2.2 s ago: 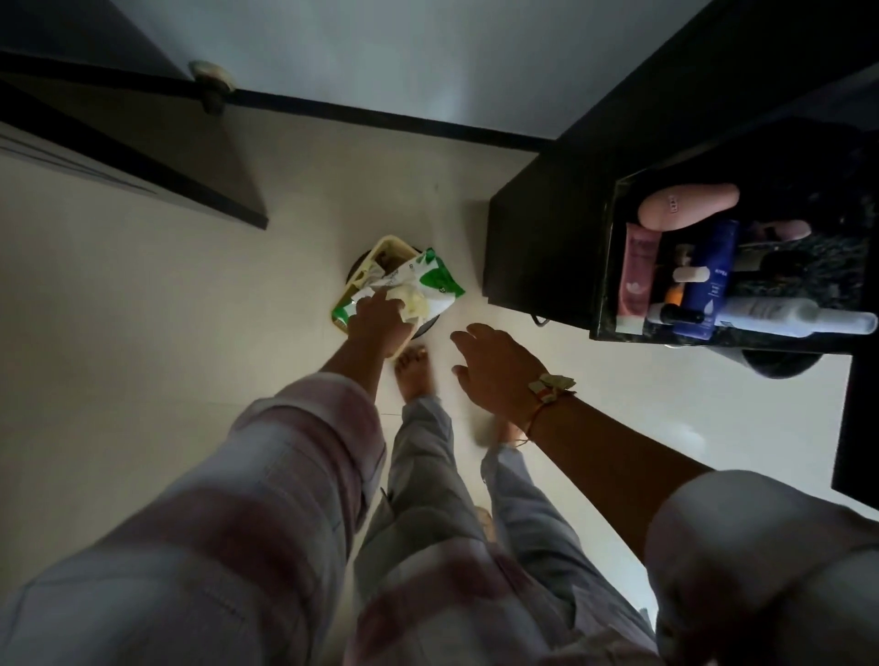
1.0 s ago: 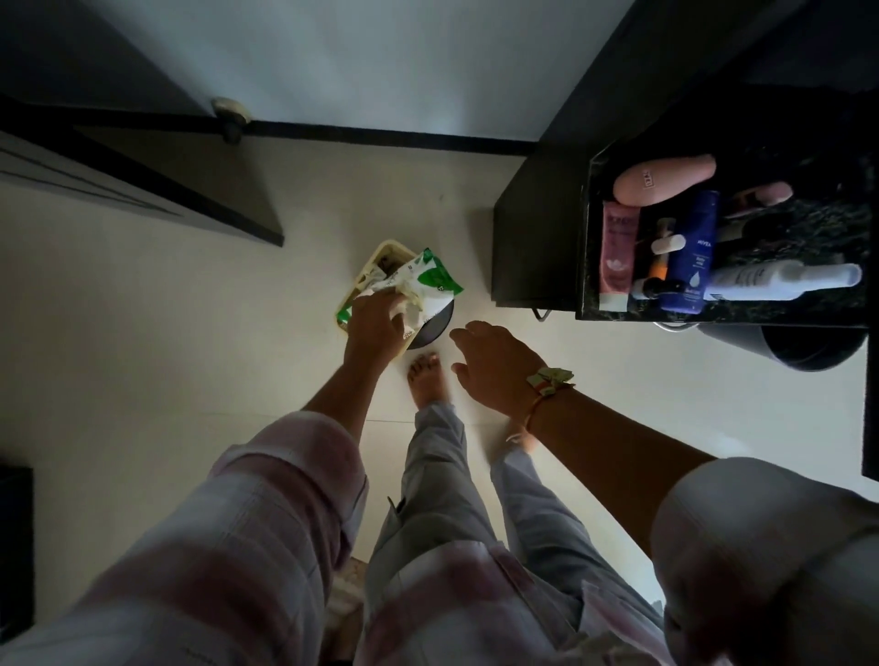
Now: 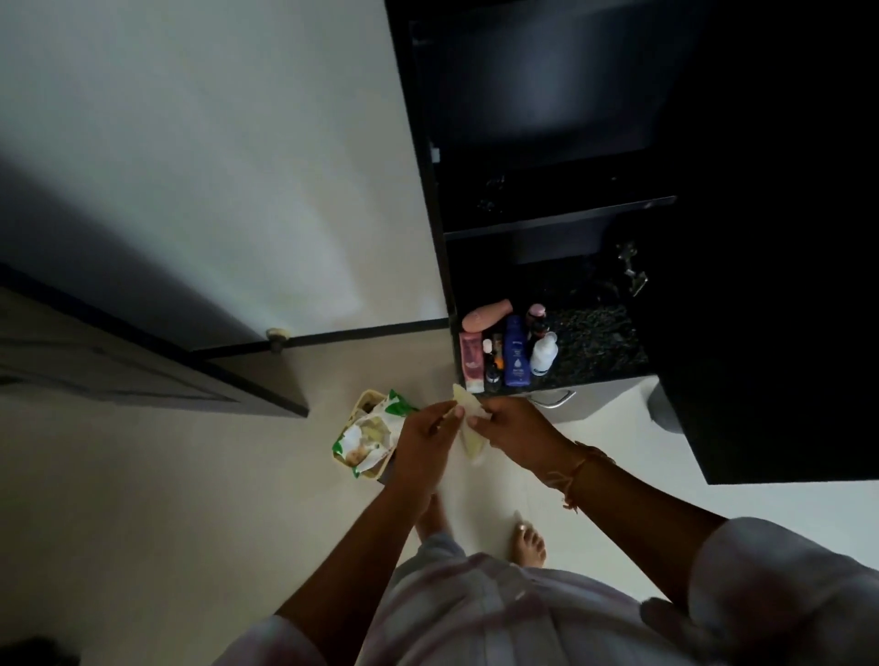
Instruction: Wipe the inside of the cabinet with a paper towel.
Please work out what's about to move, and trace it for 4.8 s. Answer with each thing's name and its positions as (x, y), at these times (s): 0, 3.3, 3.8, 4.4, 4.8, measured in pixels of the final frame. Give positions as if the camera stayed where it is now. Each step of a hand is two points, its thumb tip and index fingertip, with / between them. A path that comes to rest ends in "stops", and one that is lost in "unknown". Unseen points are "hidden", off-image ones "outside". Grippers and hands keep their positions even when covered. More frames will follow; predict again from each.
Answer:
pale yellow paper towel: (470, 416) (636, 341) (613, 298) (618, 341) (600, 297)
left hand: (460, 408)/(469, 408) (574, 392)/(572, 357) stops
right hand: (468, 418)/(469, 424) (636, 338)/(642, 331) (619, 318)/(622, 306) (616, 366)/(608, 352) (604, 316)/(597, 302)

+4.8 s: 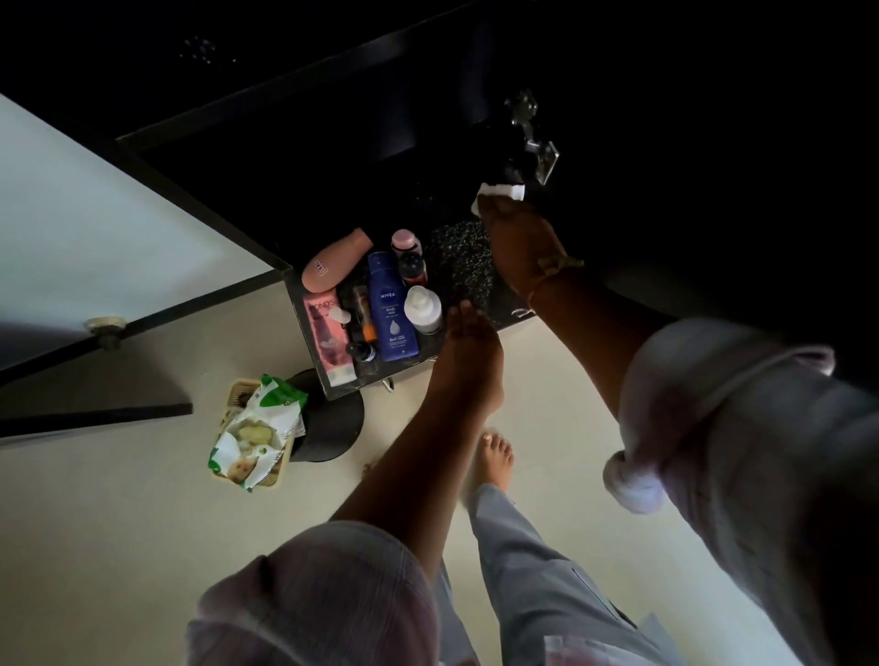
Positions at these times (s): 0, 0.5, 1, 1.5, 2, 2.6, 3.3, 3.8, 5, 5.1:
pale yellow paper towel: (497, 195) (492, 338) (506, 233) (489, 174) (463, 288) (495, 273) (515, 230) (482, 279) (447, 363) (459, 379)
left hand: (483, 357)/(474, 300) (471, 415)/(462, 361) (472, 420)/(462, 364) (472, 373)/(465, 321) (469, 387)/(462, 333) (460, 420)/(455, 366) (468, 390)/(456, 333) (468, 411)/(455, 356) (449, 419)/(436, 365) (442, 435)/(433, 384)
right hand: (506, 225)/(495, 203) (510, 353)/(488, 340) (504, 243)/(498, 240) (501, 197)/(489, 179) (477, 306)/(463, 295) (500, 286)/(488, 275) (510, 281)/(498, 266) (497, 287)/(477, 280) (478, 377)/(455, 364) (484, 394)/(464, 385)

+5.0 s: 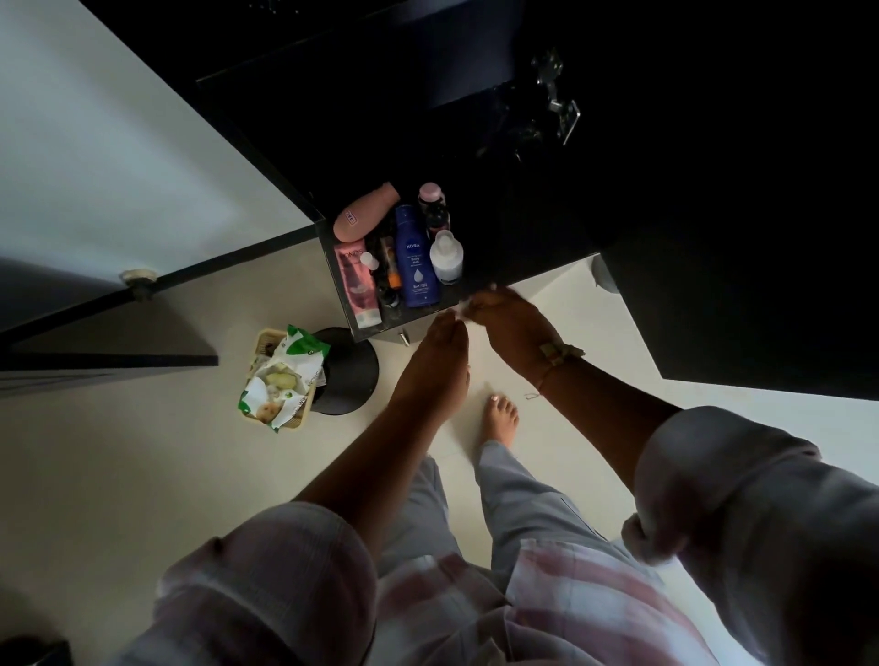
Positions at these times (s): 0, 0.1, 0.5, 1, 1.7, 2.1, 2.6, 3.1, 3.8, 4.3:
pale yellow paper towel: (464, 310) (475, 325) (486, 288) (511, 197) (566, 226) (546, 243) (512, 271) (457, 307) (376, 359) (275, 385)
left hand: (465, 360)/(455, 311) (457, 375)/(451, 329) (479, 338)/(476, 290) (493, 312)/(490, 266) (492, 323)/(490, 269) (491, 321)/(490, 271) (494, 321)/(490, 269) (482, 355)/(467, 315) (389, 371)/(385, 380) (283, 384)/(284, 386)
right hand: (492, 324)/(471, 312) (497, 340)/(479, 332) (505, 304)/(491, 296) (513, 229)/(502, 205) (543, 335)/(565, 318) unknown

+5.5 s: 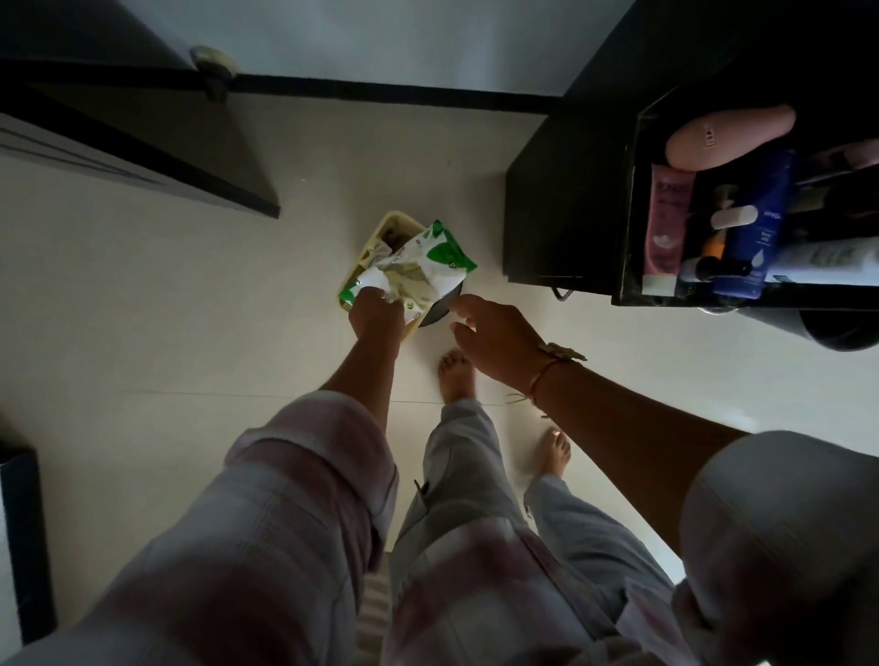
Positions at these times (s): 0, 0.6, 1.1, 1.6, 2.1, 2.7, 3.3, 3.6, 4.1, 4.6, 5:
white spray bottle: (828, 262) (828, 262) (852, 258) outside outside outside outside stops
dark bottle with black cap: (821, 202) (821, 202) (821, 202) (838, 200) (829, 201) outside outside outside stops
left hand: (397, 296)/(383, 294) (581, 311)/(582, 330) outside outside outside outside outside outside outside outside outside
right hand: (459, 321)/(450, 301) (646, 362)/(625, 364) outside outside outside outside outside outside outside (863, 288)/(851, 298) (773, 265)/(787, 261)

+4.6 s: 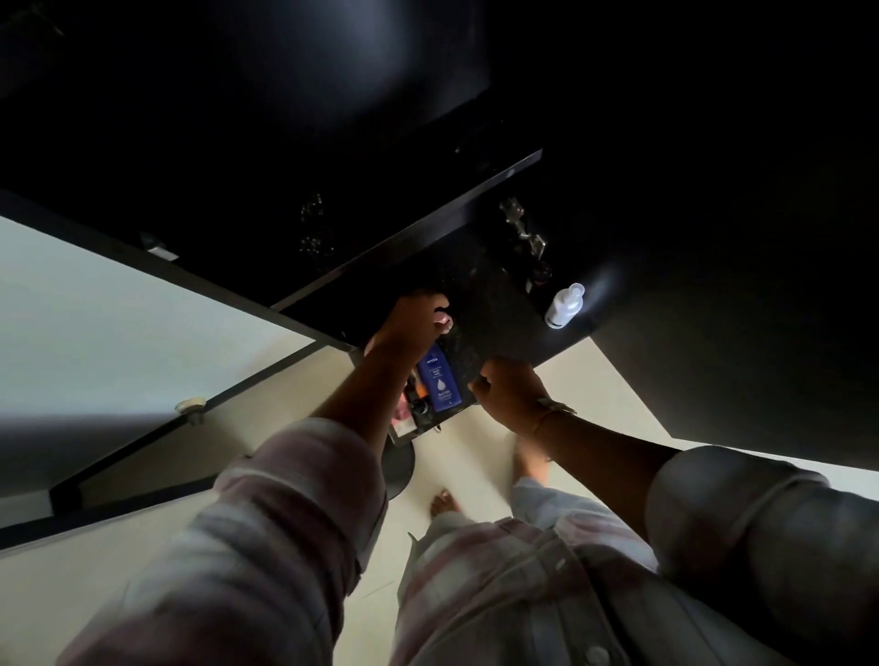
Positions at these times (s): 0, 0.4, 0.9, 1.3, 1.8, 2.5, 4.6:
blue Nivea lotion bottle: (438, 379) (437, 373) (437, 360) (520, 330) (529, 319) stops
small bottle with pink cap: (442, 321) (441, 321) (436, 305) (475, 291) (496, 292) (501, 290) (503, 292)
pink tube with white cap: (401, 413) (401, 413) (401, 413) (401, 413) (401, 413) (401, 413) (379, 406)
left hand: (449, 321)/(445, 304) (442, 317)/(444, 314) (431, 301)/(429, 284) (477, 286)/(473, 280) (505, 291)/(498, 285) (511, 291)/(500, 276) (386, 424)/(388, 428)
right hand: (474, 380)/(485, 382) (436, 390)/(460, 373) (440, 383)/(454, 375) (520, 350)/(535, 357) (536, 336)/(559, 346) (541, 335)/(562, 344) (433, 413)/(433, 406)

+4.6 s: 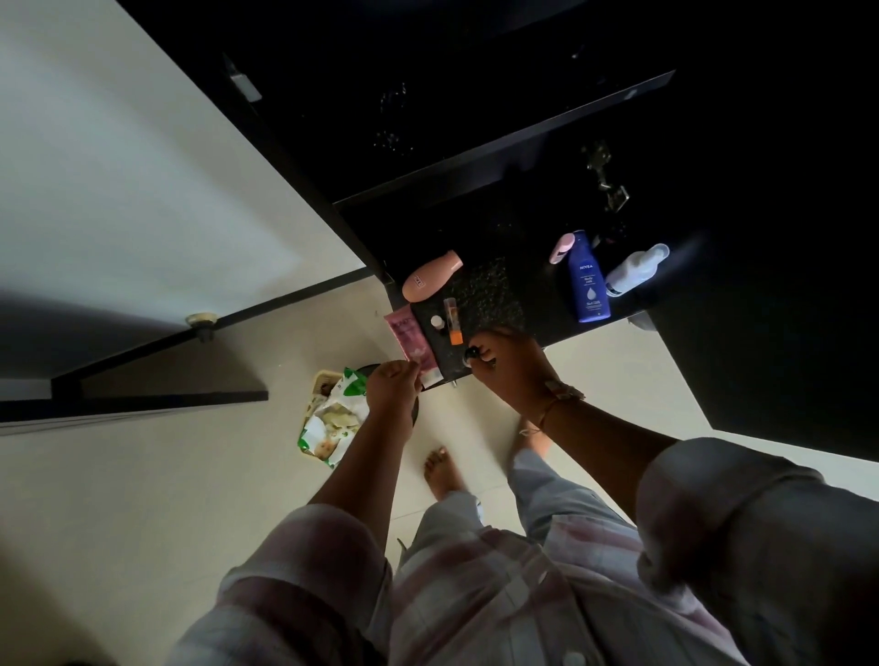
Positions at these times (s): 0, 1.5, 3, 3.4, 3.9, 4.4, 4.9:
pink tube with white cap: (413, 343) (553, 263) (550, 254) stops
small black-capped bottle: (472, 354) (579, 303) (571, 302) stops
slim tube with orange cap: (453, 321) (453, 321) (451, 318) (507, 320) (542, 315) (553, 322) (564, 322)
nail polish with white cap: (437, 323) (437, 323) (435, 322) (470, 294) (539, 259) (565, 262) (573, 271)
left hand: (417, 364)/(419, 368) (543, 290)/(538, 301) (435, 323)/(440, 323) (475, 296)/(477, 284) (545, 263)/(539, 249) (573, 270)/(568, 257) (581, 277)/(575, 259)
right hand: (473, 359)/(473, 352) (588, 309)/(584, 298) (446, 328)/(458, 326) (507, 332)/(515, 322) (552, 325)/(557, 323) (554, 334)/(558, 326) (569, 330)/(572, 323)

